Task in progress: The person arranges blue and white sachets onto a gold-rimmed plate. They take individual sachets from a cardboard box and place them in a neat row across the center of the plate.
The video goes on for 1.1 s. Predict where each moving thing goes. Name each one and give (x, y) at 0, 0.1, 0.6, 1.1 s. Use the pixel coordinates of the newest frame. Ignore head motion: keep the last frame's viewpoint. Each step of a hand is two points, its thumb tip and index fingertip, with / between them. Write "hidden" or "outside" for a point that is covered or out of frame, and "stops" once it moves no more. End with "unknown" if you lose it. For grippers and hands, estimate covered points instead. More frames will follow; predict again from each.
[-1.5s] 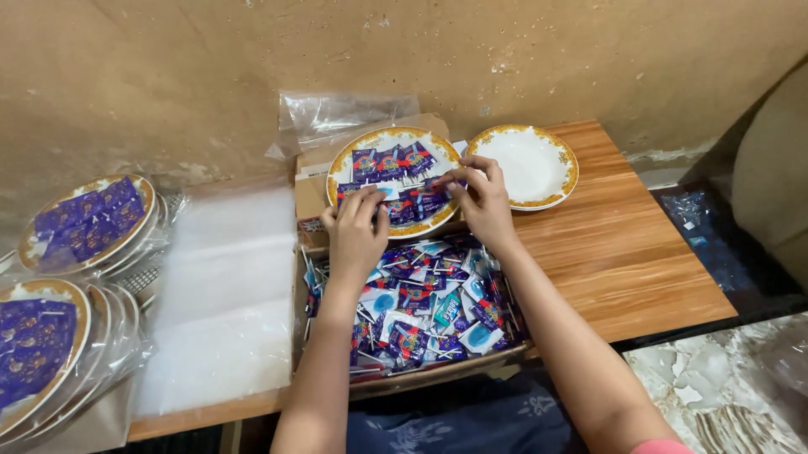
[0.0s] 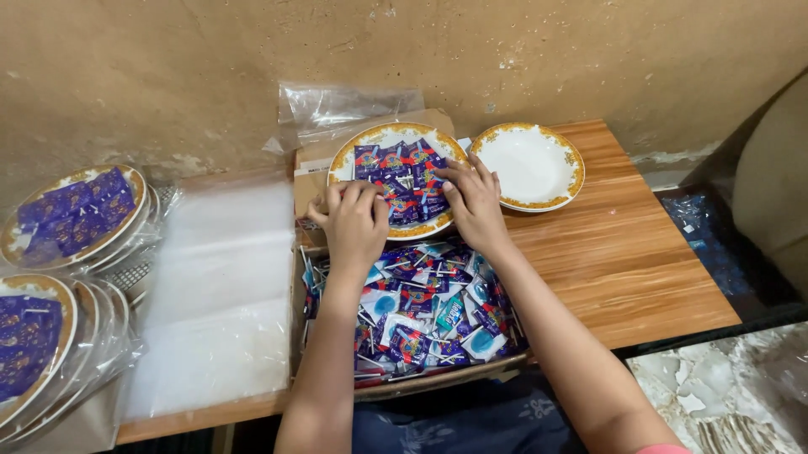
left hand: (377, 197)/(382, 197) (378, 200)/(386, 192) (372, 228)/(374, 223) (363, 297)/(365, 289)
right hand: (447, 184)/(438, 172) (448, 182)/(432, 174) (454, 199)/(441, 186) (454, 260)/(454, 252)

